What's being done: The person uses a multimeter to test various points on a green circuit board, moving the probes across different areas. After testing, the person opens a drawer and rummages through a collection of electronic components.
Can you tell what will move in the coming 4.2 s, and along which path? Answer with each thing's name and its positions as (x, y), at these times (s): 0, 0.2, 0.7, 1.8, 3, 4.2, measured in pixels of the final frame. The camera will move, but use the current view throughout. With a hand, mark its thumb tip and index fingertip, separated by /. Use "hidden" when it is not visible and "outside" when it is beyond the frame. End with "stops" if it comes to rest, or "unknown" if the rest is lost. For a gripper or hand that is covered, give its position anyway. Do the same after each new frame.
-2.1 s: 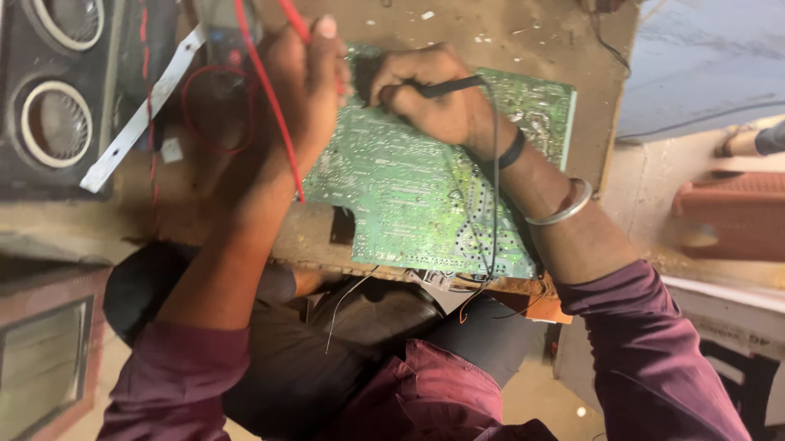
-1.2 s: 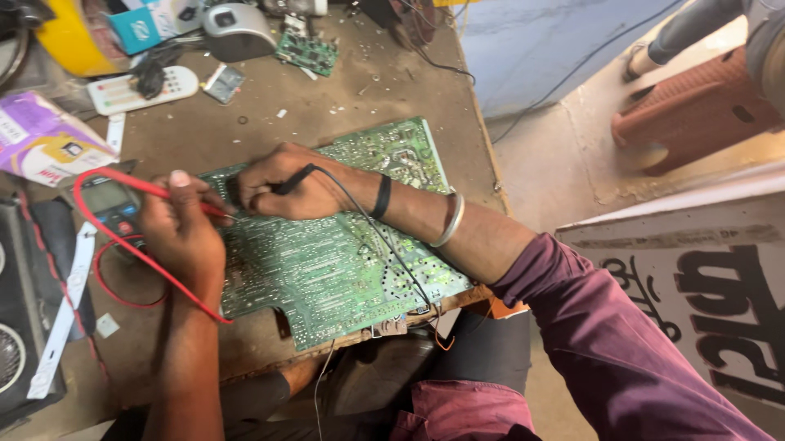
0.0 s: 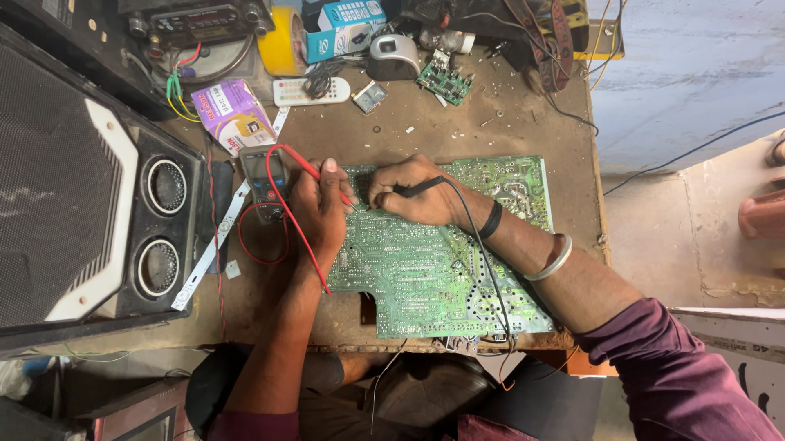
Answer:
red multimeter probe: (321, 178) (322, 179) (337, 175) (313, 187) (302, 178) hidden
black multimeter probe: (417, 189) (417, 189) (415, 189) (417, 197) (399, 219) (343, 200)
left hand: (330, 163)/(343, 178) (330, 164)/(342, 178) (355, 174)/(357, 172) (326, 172)/(325, 194) (344, 187)/(332, 193) (353, 184)/(340, 179)
right hand: (384, 200)/(377, 204) (383, 201)/(376, 205) (383, 202)/(377, 199) (384, 198)/(380, 182) (372, 208)/(373, 189) (329, 205)/(323, 189)

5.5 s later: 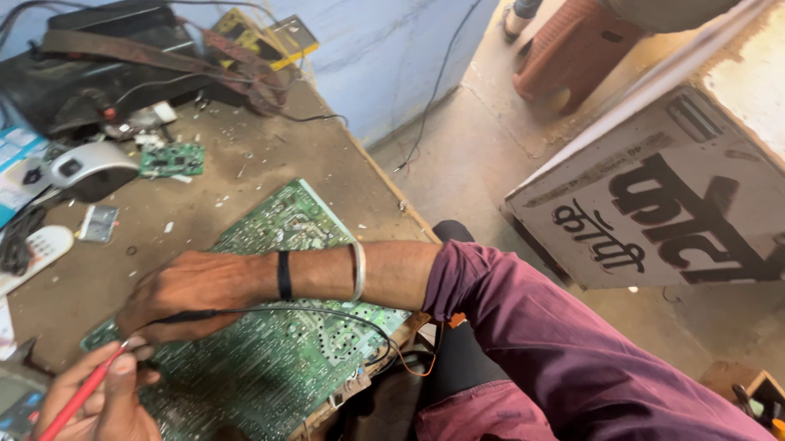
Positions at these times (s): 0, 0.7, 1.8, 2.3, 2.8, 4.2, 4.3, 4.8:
red multimeter probe: (83, 392) (102, 397) (93, 384) (81, 390) (94, 390) (133, 360) (126, 372) (96, 361)
black multimeter probe: (182, 317) (188, 314) (154, 263) (156, 251) (127, 257) (175, 227) (177, 225) (174, 232)
left hand: (116, 362)/(117, 348) (149, 347)/(136, 342) (111, 357)/(99, 353) (97, 358)/(82, 353) (101, 362)/(85, 356) (157, 328)/(137, 324) (147, 328)/(129, 326) (123, 335)/(106, 328)
right hand: (146, 341)/(134, 336) (149, 336)/(151, 322) (113, 287)/(107, 279) (116, 276)/(109, 272) (83, 292)/(74, 274) (161, 272)/(151, 268) stops

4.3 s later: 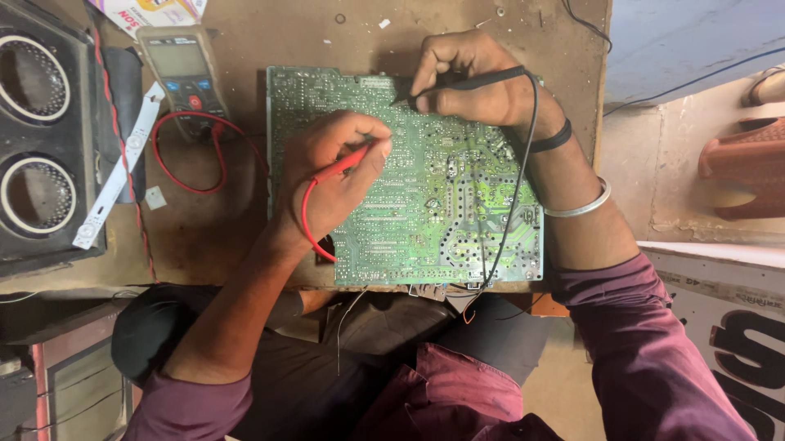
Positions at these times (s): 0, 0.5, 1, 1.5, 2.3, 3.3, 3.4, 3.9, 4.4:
red multimeter probe: (345, 163) (329, 128) (326, 115) (330, 116) (326, 118) stops
black multimeter probe: (476, 82) (471, 86) (459, 87) (460, 88) (459, 87) (455, 87) stops
left hand: (389, 146)/(383, 131) (363, 130)/(359, 110) (357, 121)/(359, 109) (359, 122)/(360, 109) (356, 122)/(359, 108) (352, 120)/(353, 110) stops
right hand: (421, 105)/(422, 95) (422, 108)/(422, 98) (410, 113)/(408, 96) (413, 116)/(410, 100) (411, 114)/(406, 98) (408, 117)/(402, 98) stops

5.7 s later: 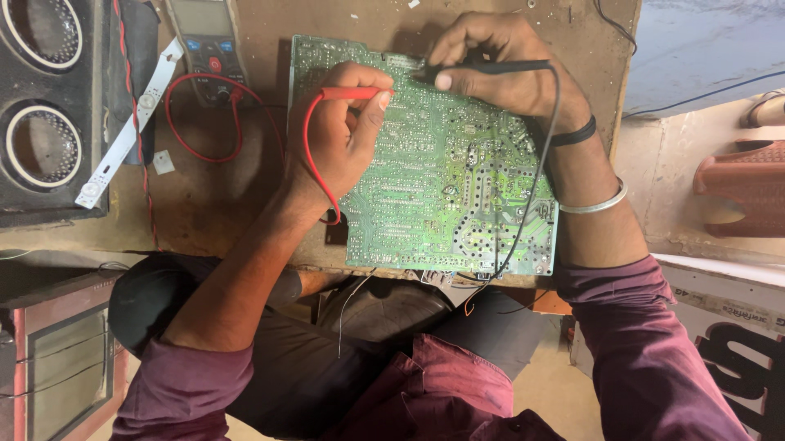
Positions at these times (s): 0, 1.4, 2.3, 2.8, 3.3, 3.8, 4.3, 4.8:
red multimeter probe: (356, 93) (351, 91) (348, 93) (348, 92) (347, 91) (337, 82) stops
black multimeter probe: (495, 67) (485, 73) (485, 76) (481, 74) (481, 73) (478, 71) (473, 73) (473, 76)
left hand: (387, 95)/(385, 85) (384, 92)/(383, 86) (381, 98)/(380, 100) (381, 96)/(381, 95) (380, 94)/(381, 91) (370, 88)/(370, 86) stops
right hand: (441, 88)/(446, 67) (453, 92)/(429, 76) (459, 97)/(433, 86) (457, 96)/(430, 83) (455, 95)/(429, 81) (449, 92)/(434, 72) (443, 96)/(428, 75) (442, 98)/(427, 76)

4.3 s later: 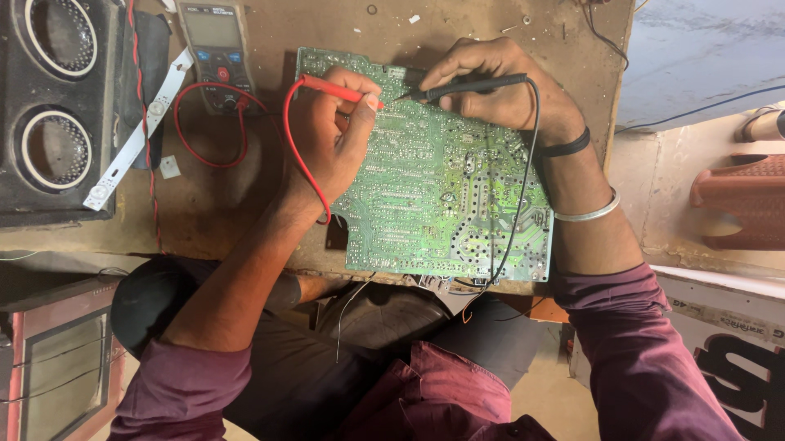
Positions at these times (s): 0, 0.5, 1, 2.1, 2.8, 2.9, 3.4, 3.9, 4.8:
left hand: (373, 98)/(375, 97) (376, 100)/(375, 99) (363, 92)/(362, 84) (371, 99)/(370, 91) (369, 99)/(367, 92) (369, 99)/(367, 92) (369, 100)/(367, 93) (365, 96)/(361, 90) (363, 98)/(360, 92)

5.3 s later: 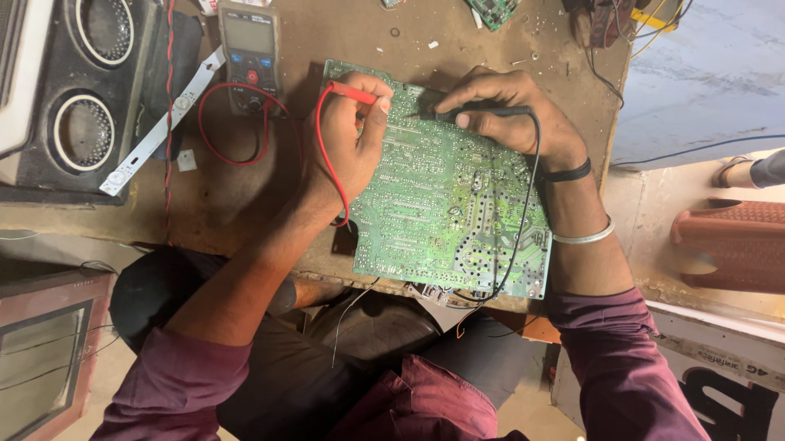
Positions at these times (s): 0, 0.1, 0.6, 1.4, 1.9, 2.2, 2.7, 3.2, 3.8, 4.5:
red multimeter probe: (358, 96) (358, 94) (356, 92) (352, 96) (337, 92) (335, 96) (339, 93) (340, 99) (323, 95) (320, 93)
black multimeter probe: (485, 113) (483, 114) (479, 111) (478, 116) (479, 118) (487, 109) (466, 115) (458, 119) stops
left hand: (387, 102)/(385, 95) (387, 101)/(385, 95) (385, 104)/(382, 98) (382, 105)/(379, 101) (369, 100)/(368, 96) (364, 102)/(362, 99) (369, 102)/(365, 98) (370, 107)/(364, 102) (351, 98)/(351, 98) (348, 97)/(346, 96)
right hand: (459, 125)/(442, 110) (459, 128)/(441, 111) (456, 123)/(441, 111) (454, 127)/(440, 116) (457, 129)/(444, 115) (470, 116)/(464, 103) (455, 126)/(439, 109) (447, 129)/(434, 114) stops

